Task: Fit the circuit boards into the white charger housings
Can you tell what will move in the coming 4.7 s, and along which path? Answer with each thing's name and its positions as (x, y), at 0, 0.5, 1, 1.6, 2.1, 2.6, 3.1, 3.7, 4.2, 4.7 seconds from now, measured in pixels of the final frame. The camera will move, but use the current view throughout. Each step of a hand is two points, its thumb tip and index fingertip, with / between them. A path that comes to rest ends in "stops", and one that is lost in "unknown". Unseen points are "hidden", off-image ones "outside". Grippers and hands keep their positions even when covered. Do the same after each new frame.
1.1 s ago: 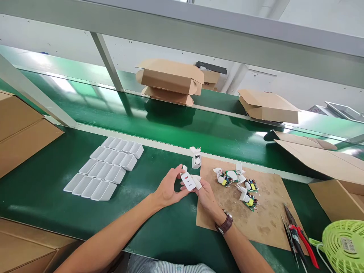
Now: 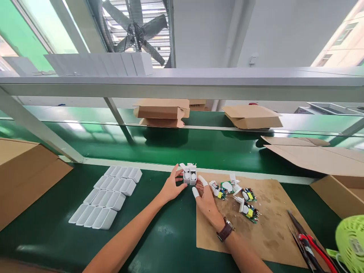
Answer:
white charger housing: (129, 187) (149, 191) (170, 194) (174, 193) (175, 194) (173, 194) (177, 197) stops
circuit board with white plug: (220, 193) (220, 193) (219, 193) (190, 214) (182, 214) (181, 213) (186, 196) stops
left hand: (186, 184)/(180, 163) (148, 184)/(147, 177) (164, 193)/(167, 195) (175, 200)/(171, 201) (176, 203)/(172, 204) (178, 203)/(175, 183) (180, 203)/(180, 184) (181, 205)/(183, 187) stops
right hand: (193, 188)/(197, 174) (194, 189)/(198, 176) (218, 193)/(214, 177) (213, 202)/(198, 192) (189, 220)/(182, 201) (191, 219)/(180, 204) (194, 205)/(187, 189) (191, 208)/(186, 190) stops

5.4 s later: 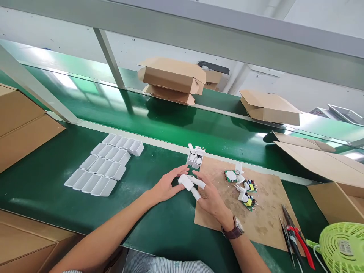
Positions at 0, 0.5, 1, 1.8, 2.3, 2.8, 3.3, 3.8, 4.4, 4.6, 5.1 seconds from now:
white charger housing: (187, 182) (189, 183) (190, 182) (185, 179) (186, 179) (186, 179) (186, 180) (187, 183) (181, 176) (173, 162) (186, 157)
circuit board with white plug: (189, 180) (189, 180) (191, 181) (187, 179) (188, 180) (188, 180) (189, 180) (188, 177) (186, 173) (174, 161) (186, 156)
left hand: (185, 183)/(187, 166) (187, 192)/(180, 159) (188, 194)/(186, 168) (183, 182)/(179, 172) (184, 182)/(179, 172) (183, 182)/(179, 172) (183, 182)/(178, 172) (188, 194)/(184, 168) (181, 179)/(180, 161) (176, 167)/(174, 150) (187, 163)/(182, 144)
right hand: (195, 187)/(189, 176) (193, 187)/(185, 180) (193, 188)/(185, 179) (191, 187)/(186, 176) (190, 186)/(188, 177) (190, 187)/(187, 176) (190, 187)/(190, 174) (193, 181)/(186, 175) (197, 179)/(194, 173) (204, 170)/(204, 160) (200, 167)/(200, 156)

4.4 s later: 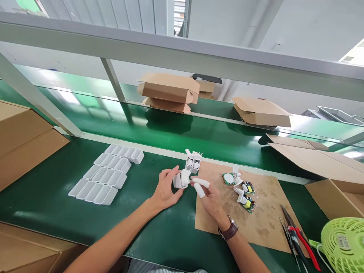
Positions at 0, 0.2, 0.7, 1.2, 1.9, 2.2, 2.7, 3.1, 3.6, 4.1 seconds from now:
white charger housing: (180, 180) (172, 168) (184, 163) stops
circuit board with white plug: (185, 177) (172, 167) (184, 161) stops
white charger housing: (138, 156) (138, 156) (138, 156) (138, 156) (178, 180) (180, 181) (180, 182) stops
circuit board with white plug: (229, 179) (229, 179) (229, 179) (229, 179) (228, 177) (235, 170) (212, 189) (210, 188) (201, 180) (192, 184)
left hand: (180, 184)/(179, 166) (175, 172)/(172, 156) (186, 168)/(181, 150) (141, 155)/(139, 154) (183, 188)/(183, 180) (182, 187)/(184, 179) (181, 188)/(182, 174) (182, 193)/(183, 170) (183, 200)/(183, 172) (184, 187)/(187, 173)
right hand: (196, 183)/(192, 177) (202, 174)/(202, 165) (198, 171)/(198, 161) (200, 172)/(200, 162) (234, 185)/(226, 176) (235, 170)/(225, 172) (211, 186)/(210, 177) (216, 194)/(210, 179) (202, 185)/(201, 172) (195, 193)/(197, 176)

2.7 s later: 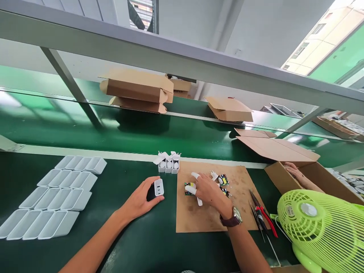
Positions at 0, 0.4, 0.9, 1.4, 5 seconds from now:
circuit board with white plug: (191, 189) (189, 188) (178, 182) (169, 188) hidden
left hand: (159, 194)/(160, 179) (160, 199)/(159, 174) (162, 206)/(160, 176) (162, 193)/(164, 177) unknown
right hand: (190, 185)/(189, 176) (194, 192)/(188, 178) (181, 187)/(179, 174) (173, 197)/(173, 179) (229, 147)/(237, 146)

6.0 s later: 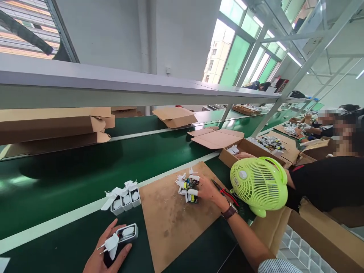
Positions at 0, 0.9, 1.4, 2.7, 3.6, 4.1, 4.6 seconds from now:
white charger housing: hidden (125, 234) (125, 236) (122, 239) (127, 234) (91, 222) (108, 213)
circuit board with white plug: hidden (127, 232) (127, 234) (124, 237) (102, 226) (91, 220) (108, 210)
right hand: (188, 188)/(188, 177) (136, 236)/(123, 236) (136, 240)/(122, 240) (134, 240)/(125, 234) (131, 234)/(129, 229) (142, 213)/(140, 198) (142, 206)/(141, 192)

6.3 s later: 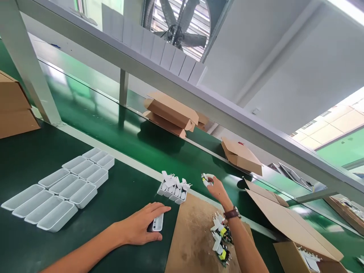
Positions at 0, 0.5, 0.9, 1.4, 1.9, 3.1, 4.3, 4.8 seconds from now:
white charger housing: (158, 222) (157, 223) (158, 217) (159, 213) (161, 217) (161, 220) (163, 217) (167, 219)
circuit board with white plug: (206, 180) (189, 229) (187, 225) (178, 217) (172, 223) (172, 222) (164, 216) (168, 218)
left hand: (158, 239)/(170, 209) (158, 233)/(170, 209) (158, 234)/(168, 200) (156, 225)/(163, 197) (159, 225)/(169, 205) (160, 229)/(170, 206) (158, 221)/(165, 197) (161, 225)/(162, 190)
right hand: (206, 182)/(203, 178) (198, 221)/(195, 215) (193, 235)/(189, 220) (182, 230)/(185, 213) (175, 236)/(181, 217) (174, 235)/(181, 215) (169, 230)/(165, 216) (169, 227)/(166, 215)

